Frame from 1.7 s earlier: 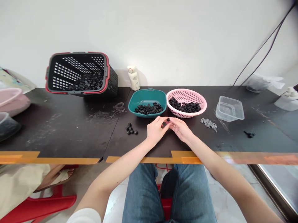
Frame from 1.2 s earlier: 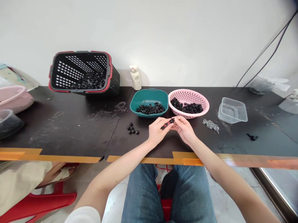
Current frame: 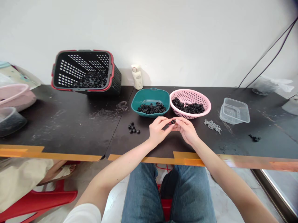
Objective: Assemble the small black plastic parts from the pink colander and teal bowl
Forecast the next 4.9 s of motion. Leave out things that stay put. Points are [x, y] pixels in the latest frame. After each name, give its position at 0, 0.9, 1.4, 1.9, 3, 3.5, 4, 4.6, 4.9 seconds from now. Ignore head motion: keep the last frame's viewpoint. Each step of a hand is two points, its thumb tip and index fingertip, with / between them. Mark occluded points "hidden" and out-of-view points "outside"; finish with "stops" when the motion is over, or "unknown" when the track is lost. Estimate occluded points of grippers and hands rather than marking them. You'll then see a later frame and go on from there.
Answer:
small black plastic assembly: [174, 122] [174, 122] [172, 122] [173, 123] [173, 125] [173, 123] [170, 124] [146, 130] [135, 133]
left hand: [172, 126]/[173, 120] [173, 126]/[173, 120] [172, 125]/[172, 120] [173, 126]/[173, 120] [172, 128]/[174, 123] [173, 126]/[174, 120] [171, 128]/[172, 125] [136, 120]/[134, 117] [147, 111]/[143, 109]
right hand: [177, 121]/[173, 119] [177, 121]/[175, 118] [176, 123]/[174, 120] [177, 122]/[177, 123] [176, 126]/[182, 125] [176, 122]/[178, 122] [172, 126]/[173, 122] [170, 126]/[170, 124] [171, 127]/[169, 126]

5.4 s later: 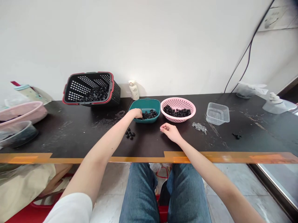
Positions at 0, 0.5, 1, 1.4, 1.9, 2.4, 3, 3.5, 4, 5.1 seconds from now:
small black plastic base piece: hidden hidden [166, 131] [166, 130] [166, 129] [164, 127] [165, 128] [164, 127] [164, 126] [161, 126]
small metal spring: hidden hidden hidden hidden [178, 124] [166, 125] [165, 127] [164, 126] hidden hidden
left hand: [142, 119]/[141, 118] [143, 115]/[142, 115] [170, 135]/[169, 134] [163, 126]/[164, 132] [167, 131]/[167, 128] [166, 130]/[164, 127] [165, 128]/[166, 128] [164, 127]/[165, 127] [163, 127]/[164, 125] [162, 129]/[162, 125]
right hand: [162, 129]/[161, 129] [195, 124]/[196, 124] [194, 124]/[196, 125] [199, 125]/[198, 125] [179, 126]/[178, 125] [168, 127]/[167, 123] [167, 128]/[167, 128] [167, 129]/[166, 127] [172, 112]/[173, 114] [167, 120]/[166, 119]

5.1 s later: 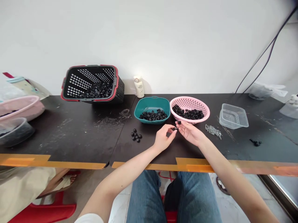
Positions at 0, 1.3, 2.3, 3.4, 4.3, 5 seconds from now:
small black plastic cap piece: [179, 123] [175, 127] stops
right hand: [181, 123]/[179, 121] [177, 127]/[178, 127] [175, 129]/[176, 127] [179, 127]/[178, 123] stops

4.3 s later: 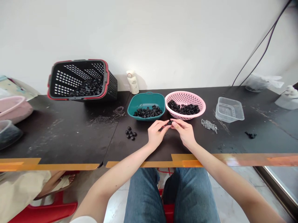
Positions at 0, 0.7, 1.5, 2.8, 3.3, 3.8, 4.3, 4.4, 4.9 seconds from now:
right hand: [173, 124]/[172, 120] [172, 125]/[170, 121] [173, 125]/[171, 121] [174, 124]/[173, 123] [173, 124]/[173, 125] [172, 125]/[173, 123] [172, 126]/[173, 124] [172, 127]/[171, 124] [172, 125]/[168, 126]

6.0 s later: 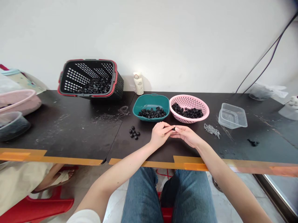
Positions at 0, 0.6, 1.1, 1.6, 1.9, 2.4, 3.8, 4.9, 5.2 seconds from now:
left hand: [173, 131]/[175, 126] [173, 132]/[175, 127] [174, 129]/[175, 124] [173, 131]/[175, 126] [171, 133]/[171, 130] [144, 141]/[146, 137] [147, 115]/[148, 114] [143, 133]/[146, 132] [167, 136]/[166, 133]
right hand: [176, 129]/[171, 128] [176, 130]/[171, 129] [177, 126]/[174, 127] [175, 129]/[171, 128] [173, 130]/[170, 130] [172, 130]/[168, 130] [190, 134]/[188, 134] [203, 126]/[202, 128] [179, 130]/[179, 130]

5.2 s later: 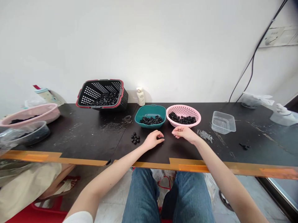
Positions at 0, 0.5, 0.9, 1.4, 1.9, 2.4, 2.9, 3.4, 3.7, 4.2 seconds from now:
small black plastic base piece: [160, 136] [169, 133] [169, 135] [168, 134] [169, 132] stops
small black plastic cap piece: hidden hidden hidden hidden hidden hidden [172, 117] [171, 130] stops
left hand: [164, 140]/[163, 138] [170, 136]/[169, 134] [171, 137]/[170, 135] [171, 137]/[170, 136] [170, 134]/[171, 133] [169, 133]/[168, 133] stops
right hand: [173, 133]/[173, 134] [171, 133]/[171, 129] [172, 135]/[173, 133] [171, 135]/[173, 134] [172, 133]/[173, 133] [170, 118]/[170, 118] [173, 118]/[171, 115] [172, 129]/[170, 128] stops

